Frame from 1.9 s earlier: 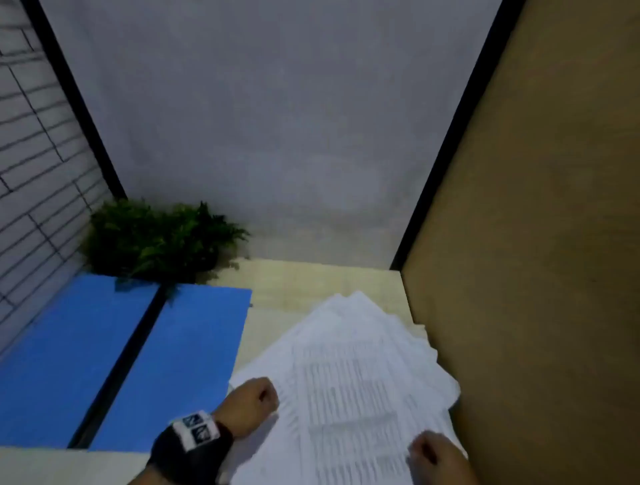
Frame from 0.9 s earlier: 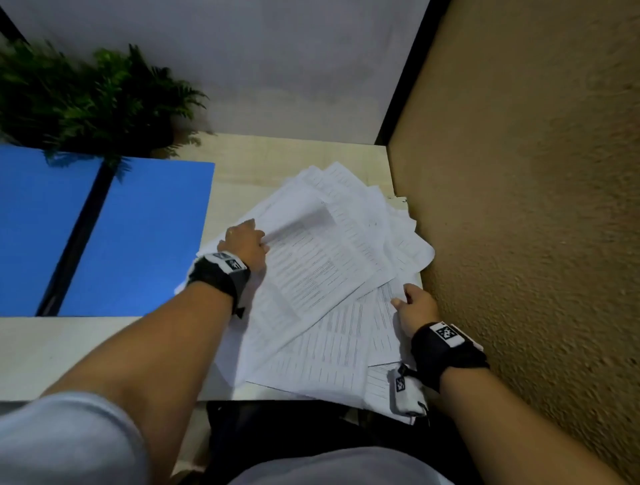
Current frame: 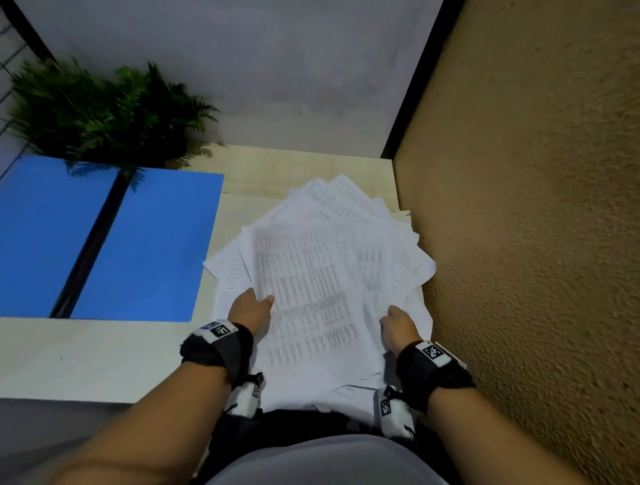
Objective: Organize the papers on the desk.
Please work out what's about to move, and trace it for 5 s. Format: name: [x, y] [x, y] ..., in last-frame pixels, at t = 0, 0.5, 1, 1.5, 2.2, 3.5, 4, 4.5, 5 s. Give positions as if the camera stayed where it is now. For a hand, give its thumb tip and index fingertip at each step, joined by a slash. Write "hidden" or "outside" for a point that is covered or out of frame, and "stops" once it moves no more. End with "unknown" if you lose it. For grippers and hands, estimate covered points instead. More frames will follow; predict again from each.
stack of printed white papers: [308, 305] [286, 306] [289, 307] [327, 297] [266, 314] [310, 310] [309, 273] [328, 287] [298, 280]
left hand: [273, 295]/[261, 296] [250, 307]/[241, 300] [258, 306]/[246, 301] [303, 300]/[292, 282] [229, 321]/[216, 332] [276, 285]/[263, 278] [284, 248]/[270, 242] [309, 262]/[290, 261] [267, 259]/[257, 258]
right hand: [387, 316]/[383, 317] [366, 285]/[365, 280] [371, 280]/[375, 280] [388, 308]/[385, 319] [365, 311]/[360, 316] [366, 317]/[358, 317] [387, 302]/[401, 294] [388, 290]/[382, 289] [391, 306]/[392, 310]

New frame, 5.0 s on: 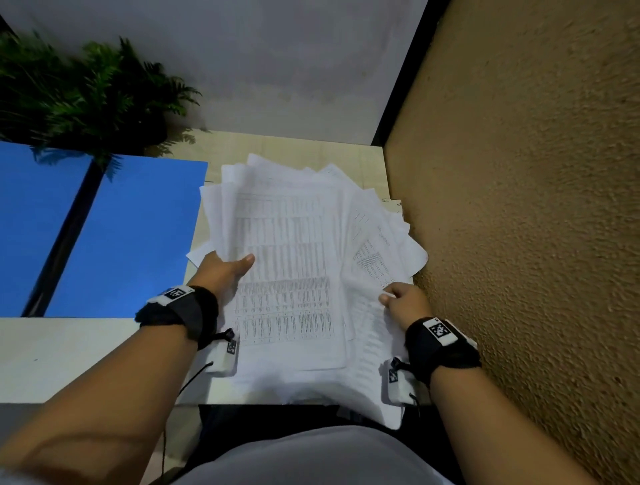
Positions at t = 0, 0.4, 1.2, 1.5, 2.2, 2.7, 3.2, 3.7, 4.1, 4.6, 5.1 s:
stack of printed white papers: [286, 275] [257, 293] [263, 267] [290, 259] [284, 286] [304, 296] [294, 293] [291, 291] [290, 302] [277, 269] [291, 245]
few printed white sheets: hidden hidden hidden hidden hidden hidden [369, 248] [376, 218] [326, 257] hidden hidden
left hand: [254, 252]/[243, 251] [229, 277]/[207, 262] [220, 265]/[221, 259] [263, 237]/[254, 231] [244, 283]/[220, 275] [289, 296]/[270, 282] [262, 301]/[240, 291] [259, 310]/[233, 288] [253, 282]/[233, 286] [235, 284]/[233, 273] [250, 231]/[243, 230]
right hand: [382, 298]/[383, 303] [413, 297]/[406, 299] [347, 290]/[362, 266] [363, 298]/[349, 269] [378, 312]/[372, 311] [338, 307]/[339, 287] [375, 276]/[404, 263] [432, 234]/[429, 232] [367, 272]/[373, 258] [360, 290]/[385, 267] [378, 296]/[383, 292]

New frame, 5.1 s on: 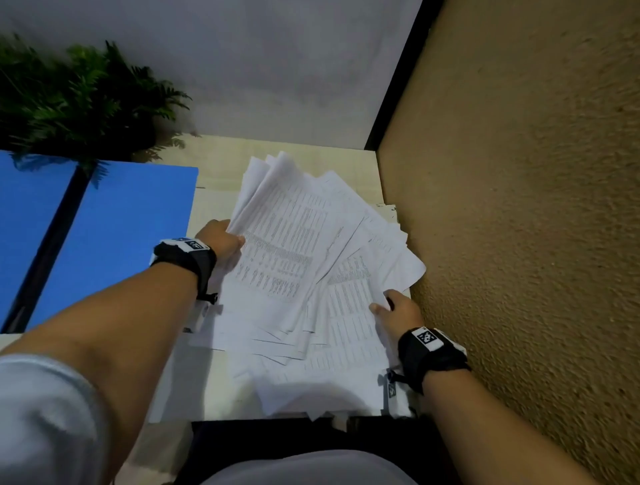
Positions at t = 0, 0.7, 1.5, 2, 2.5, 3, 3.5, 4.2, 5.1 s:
stack of printed white papers: [285, 252] [257, 250] [306, 296] [274, 308] [265, 299] [263, 301] [257, 317] [269, 312] [280, 310]
fanned bunch of printed sheets: hidden [359, 293] [377, 295] [363, 279] [387, 237] [468, 163] [358, 211] [334, 272] [374, 256]
left hand: [243, 238]/[236, 238] [218, 244]/[214, 248] [271, 294]/[263, 284] [245, 316]/[228, 297] [215, 311]/[214, 310] [214, 305]/[210, 297] [222, 286]/[211, 280] [249, 318]/[239, 298] [220, 281]/[224, 296]
right hand: [374, 303]/[380, 299] [391, 301]/[391, 297] [381, 306]/[380, 304] [385, 295]/[379, 285] [445, 256]/[434, 260] [553, 186]/[542, 191] [394, 237]/[392, 256] [355, 291]/[364, 289] [330, 282]/[336, 278]

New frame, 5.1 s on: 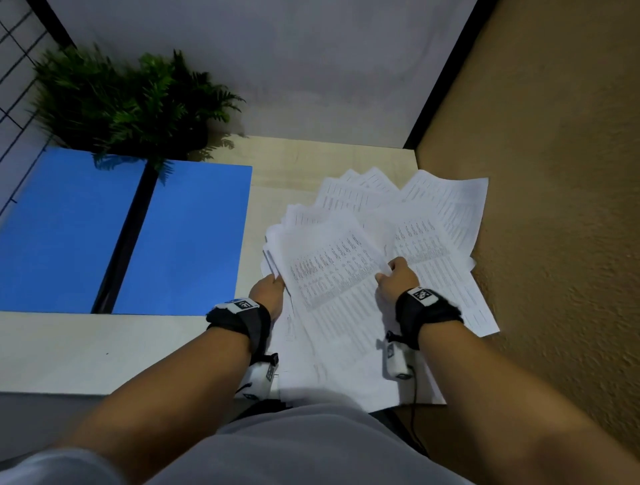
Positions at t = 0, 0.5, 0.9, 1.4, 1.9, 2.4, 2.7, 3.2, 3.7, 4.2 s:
stack of printed white papers: [335, 300] [323, 296] [326, 294] [326, 297] [317, 310] [322, 307] stops
fanned bunch of printed sheets: [425, 250] [425, 250] [425, 249] [418, 244] [380, 243] [356, 294] hidden hidden hidden hidden
few printed white sheets: hidden hidden hidden hidden hidden hidden [411, 264] [412, 254] [505, 166] [336, 311]
left hand: [280, 272]/[281, 286] [280, 289]/[273, 275] [278, 294]/[272, 277] [280, 294]/[269, 275] [279, 262]/[263, 269] [285, 290]/[277, 269] [280, 263]/[264, 269] [283, 307]/[285, 282] [282, 307]/[280, 280] [293, 291]/[274, 276]
right hand: [383, 275]/[388, 271] [428, 271]/[464, 263] [403, 263]/[446, 273] [438, 246]/[447, 251] [420, 233]/[421, 222] [416, 281]/[412, 282] [374, 290]/[375, 282] [393, 280]/[406, 278] [521, 205]/[533, 190] [354, 293]/[377, 274]

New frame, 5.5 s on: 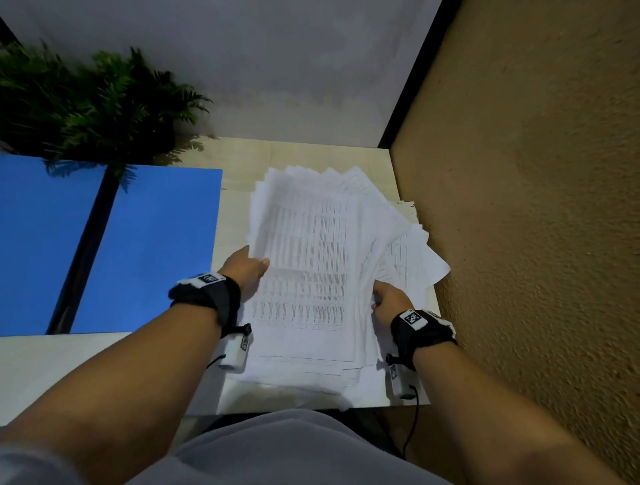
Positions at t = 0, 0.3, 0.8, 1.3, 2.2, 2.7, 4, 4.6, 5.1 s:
stack of printed white papers: [305, 275] [314, 282] [316, 280] [316, 280] [285, 300] [290, 310] [300, 312] stops
few printed white sheets: hidden hidden [400, 258] [400, 274] [469, 179] [314, 310] hidden hidden hidden
printed white sheet: hidden hidden hidden hidden hidden hidden hidden [393, 293] [482, 200]
left hand: [267, 257]/[258, 252] [282, 268]/[272, 258] [289, 270]/[268, 254] [288, 269]/[283, 256] [242, 286]/[228, 266] [245, 273]/[225, 277] [251, 285]/[233, 280] [249, 305]/[249, 288] [255, 301]/[249, 293]
right hand: [381, 303]/[369, 297] [378, 297]/[375, 299] [378, 295]/[373, 278] [377, 308]/[398, 294] [566, 184]/[588, 175] [352, 240]/[347, 232] [372, 269]/[405, 264] [398, 298]/[421, 300] [514, 247]/[515, 256]

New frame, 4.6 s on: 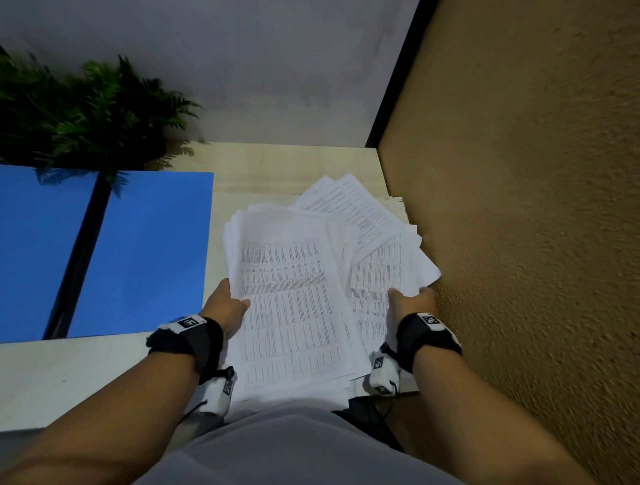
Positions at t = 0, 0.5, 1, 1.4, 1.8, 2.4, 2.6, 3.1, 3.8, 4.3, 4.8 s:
stack of printed white papers: [292, 305] [292, 307] [288, 309] [283, 306] [250, 289] [289, 308] [295, 306] [291, 316] [285, 314] [290, 307] [278, 318]
printed white sheet: [385, 285] [462, 188] [288, 309] hidden hidden hidden hidden hidden hidden hidden hidden
loose printed white sheets: [355, 215] [355, 215] [355, 215] [355, 215] [355, 215] [355, 215] [355, 215] [368, 224] [389, 232] [441, 151] [314, 249]
left hand: [245, 303]/[244, 287] [250, 299]/[244, 291] [261, 296]/[241, 284] [248, 310]/[243, 283] [213, 304]/[205, 283] [248, 301]/[241, 293] [254, 290]/[249, 288] [256, 322]/[256, 297] [253, 319]/[245, 302] [253, 312]/[247, 292] [241, 261]/[241, 279]
right hand: [389, 289]/[412, 290] [493, 230]/[495, 239] [335, 291]/[336, 288] [356, 246]/[353, 257] [391, 241]/[387, 235] [363, 286]/[364, 278] [354, 281]/[353, 285] [371, 244]/[368, 265] [367, 260]/[385, 280] [474, 179]/[469, 182] [370, 239]/[364, 211]

